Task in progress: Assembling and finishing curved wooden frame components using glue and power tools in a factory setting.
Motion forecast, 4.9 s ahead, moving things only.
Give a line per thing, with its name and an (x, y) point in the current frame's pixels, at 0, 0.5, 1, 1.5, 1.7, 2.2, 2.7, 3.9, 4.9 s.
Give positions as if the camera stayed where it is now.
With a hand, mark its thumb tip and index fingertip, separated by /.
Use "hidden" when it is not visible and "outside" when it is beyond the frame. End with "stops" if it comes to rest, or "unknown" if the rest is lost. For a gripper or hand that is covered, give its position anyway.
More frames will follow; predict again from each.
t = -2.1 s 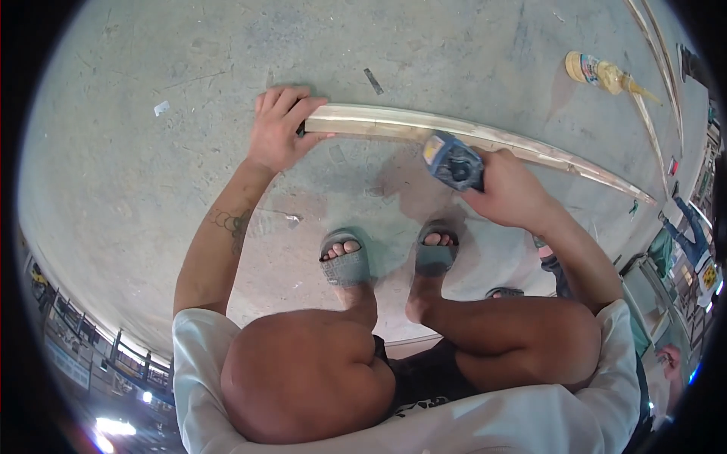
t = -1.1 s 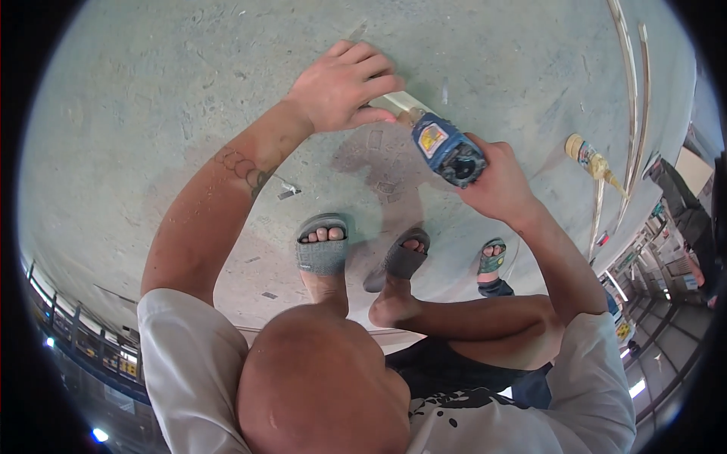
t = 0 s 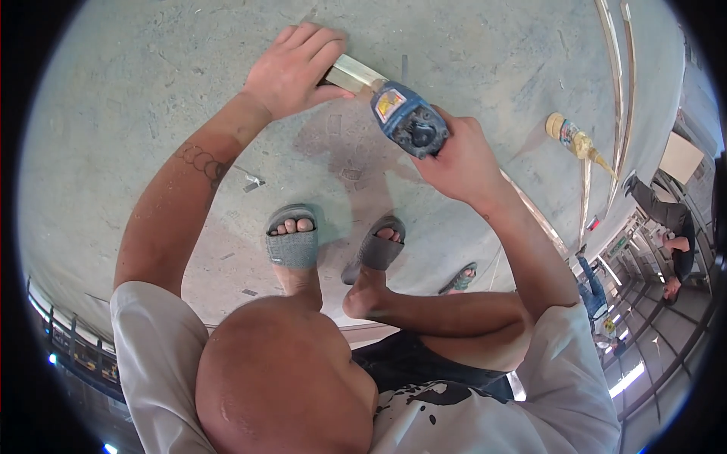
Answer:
blue pneumatic nail gun: (409, 119) (409, 123) (401, 117) (438, 150) (431, 147) (435, 149) (497, 193) (476, 199) (478, 197)
long laminated wooden strip: (517, 195) (372, 78) (528, 201) (515, 190) (513, 184) (509, 182) (480, 162) (485, 167) (468, 165)
left hand: (347, 90)/(343, 52) (348, 95)/(356, 63) (345, 96)/(354, 60) (374, 108)/(390, 80) (380, 110)/(387, 86) (381, 109)/(390, 84) (429, 145)/(444, 124) (448, 152)/(459, 140) (450, 176)/(466, 160)
right hand: (416, 143)/(418, 124) (415, 146)/(416, 125) (416, 146)/(418, 123) (448, 174)/(445, 145) (442, 171)/(438, 144) (450, 176)/(445, 148) (499, 204)/(499, 188) (479, 215)/(482, 191) (480, 217)/(482, 193)

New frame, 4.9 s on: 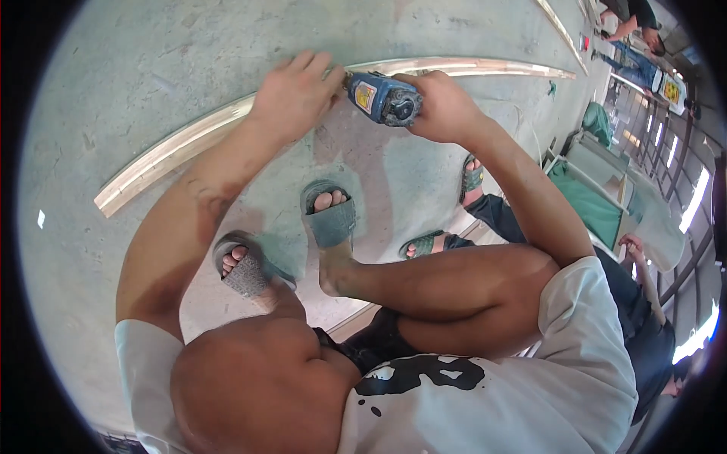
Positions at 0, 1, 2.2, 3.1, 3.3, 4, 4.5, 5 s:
blue pneumatic nail gun: (384, 99) (396, 94) (438, 145) stops
long laminated wooden strip: (352, 73) (346, 78) (389, 69) (498, 65) (485, 56) (458, 48) (409, 51) (366, 54)
left hand: (335, 101)/(335, 73) (337, 90)/(331, 69) (189, 179)/(187, 137) (161, 162)/(145, 128) (183, 161)/(162, 114) (177, 135)/(166, 105) (164, 153)/(144, 104) (109, 182)/(91, 160)
right hand: (410, 116)/(393, 88) (414, 108)/(394, 85) (427, 119)/(431, 96) (394, 68)/(401, 55) (390, 71)/(399, 49) (397, 70)/(398, 55) (409, 70)/(405, 41) (413, 68)/(406, 49)

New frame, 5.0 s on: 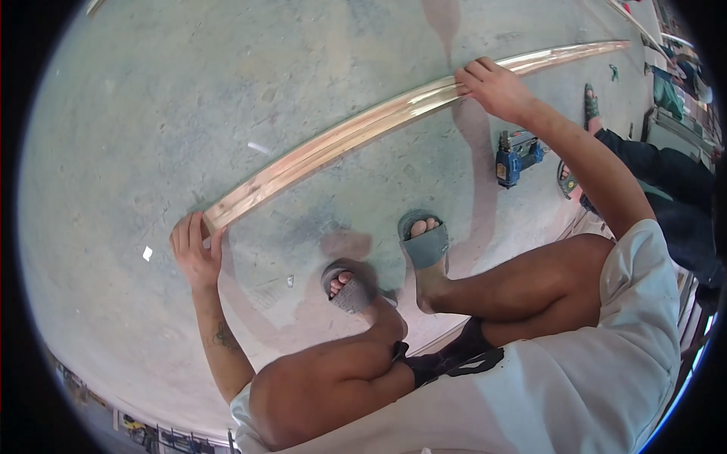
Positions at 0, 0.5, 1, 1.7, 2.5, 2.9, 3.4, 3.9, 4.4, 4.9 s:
blue pneumatic nail gun: (515, 159) (515, 159) (515, 159) (515, 155) (499, 143) (438, 122) (437, 117) (442, 125) (441, 117) (437, 114)
long laminated wooden strip: (426, 100) (406, 108) (413, 103) (414, 93) (434, 94) (384, 112) (388, 110) stops
left hand: (219, 226)/(200, 211) (228, 228)/(192, 205) (346, 161)/(336, 125) (283, 179)/(265, 151) (340, 157)/(332, 141) (369, 134)/(369, 117) (372, 128)/(372, 118) (374, 129)/(375, 117) (378, 128)/(374, 113) (377, 127)/(370, 110)
right hand: (474, 93)/(462, 77) (473, 95)/(461, 72) (515, 134)/(506, 96) (521, 170)/(519, 142) (505, 156)/(493, 121) (467, 126)/(441, 102) (465, 120)/(446, 104) (471, 125)/(450, 106) (469, 117)/(448, 99) (468, 117)/(444, 96)

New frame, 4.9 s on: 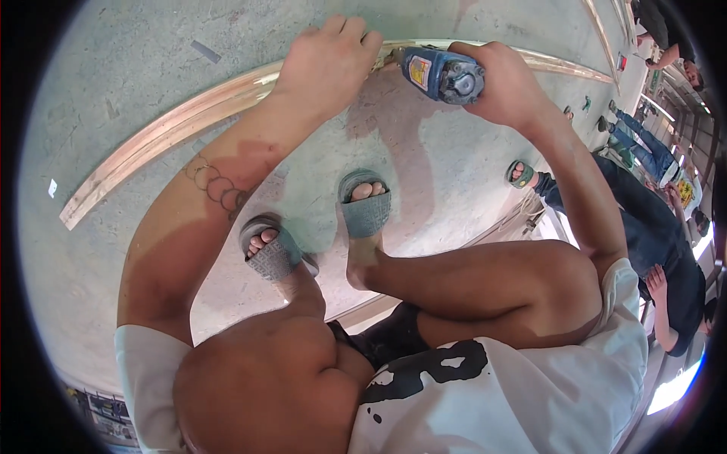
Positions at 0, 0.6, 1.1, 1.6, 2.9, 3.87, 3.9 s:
blue pneumatic nail gun: (441, 75) (516, 119) (467, 131) (494, 115) (478, 72) (501, 126) (497, 126)
long laminated wooden strip: (382, 54) (373, 56) (398, 52) (391, 34) (287, 63) (258, 83) (260, 80)
left hand: (358, 68)/(360, 46) (211, 118)/(207, 88) (334, 73)/(343, 37) (369, 63)/(384, 16) (387, 49)/(396, 39) (216, 126)/(211, 82) (226, 121)/(221, 75)
right hand: (465, 90)/(448, 60) (510, 130)/(507, 112) (470, 149)/(467, 126) (488, 132)/(489, 107) (490, 88)/(480, 61) (488, 135)/(499, 116) (484, 137)/(495, 117)

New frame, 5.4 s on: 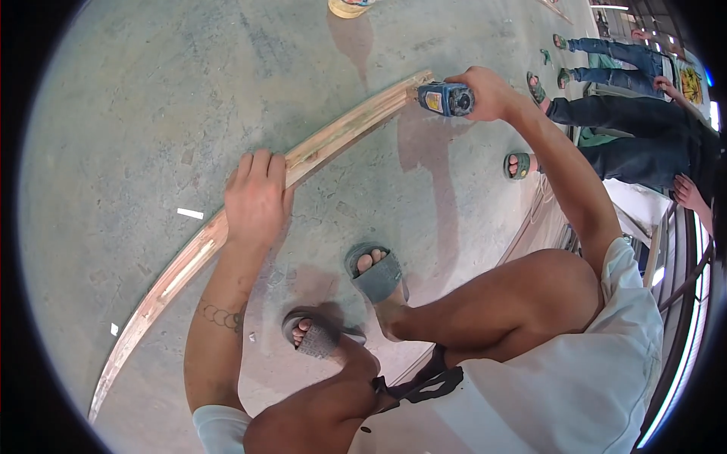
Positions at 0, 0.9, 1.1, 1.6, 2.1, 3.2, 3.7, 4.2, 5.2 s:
blue pneumatic nail gun: (444, 99) (447, 89) (452, 84) (487, 111) (449, 140) (465, 140) stops
long laminated wooden strip: (218, 229) (221, 230) (222, 225) (209, 242) (208, 241) (274, 180) (248, 208) stops
left hand: (289, 189)/(281, 164) (288, 184)/(283, 167) (289, 183)/(284, 165) (268, 208)/(253, 172) (203, 264)/(184, 246) (203, 270)/(159, 200) (193, 259)/(162, 198) (177, 230)/(162, 194) (167, 254)/(163, 243)
right hand: (461, 109)/(448, 93) (462, 99)/(446, 81) (462, 96)/(447, 76) (486, 130)/(487, 106) (458, 155)/(461, 129) (348, 131)/(334, 94) (342, 141)/(327, 101) (338, 129)/(324, 90) (339, 123)/(324, 86)

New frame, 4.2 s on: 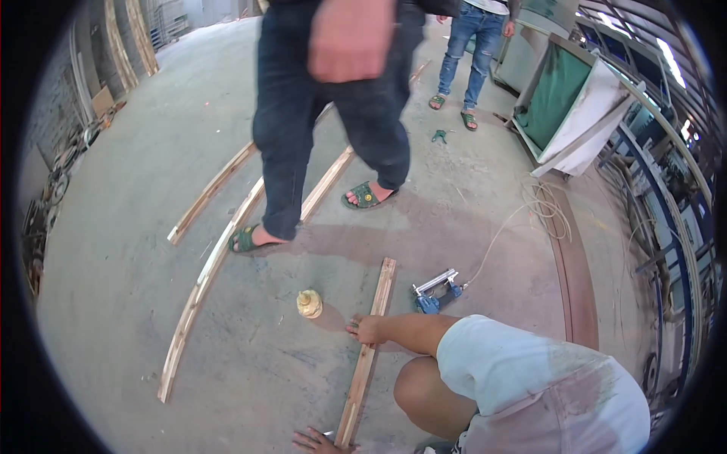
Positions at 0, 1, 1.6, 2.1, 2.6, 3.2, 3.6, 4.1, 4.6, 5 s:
long laminated wooden strip: (350, 418) (349, 413) (345, 420) (345, 417) (341, 381) (358, 381) (364, 391) (373, 386) stops
left hand: (328, 440)/(309, 428) (330, 453)/(325, 450) outside outside outside outside outside outside/(295, 448) (252, 365)/(227, 370) (263, 362)/(235, 365)
right hand: (374, 345)/(350, 332) (371, 343)/(347, 333) (368, 341)/(347, 330) (367, 338)/(362, 333) (401, 285)/(401, 274) (429, 314)/(431, 293) (434, 323)/(427, 292) (430, 273)/(425, 266) (323, 233)/(318, 229) (351, 237)/(342, 233)

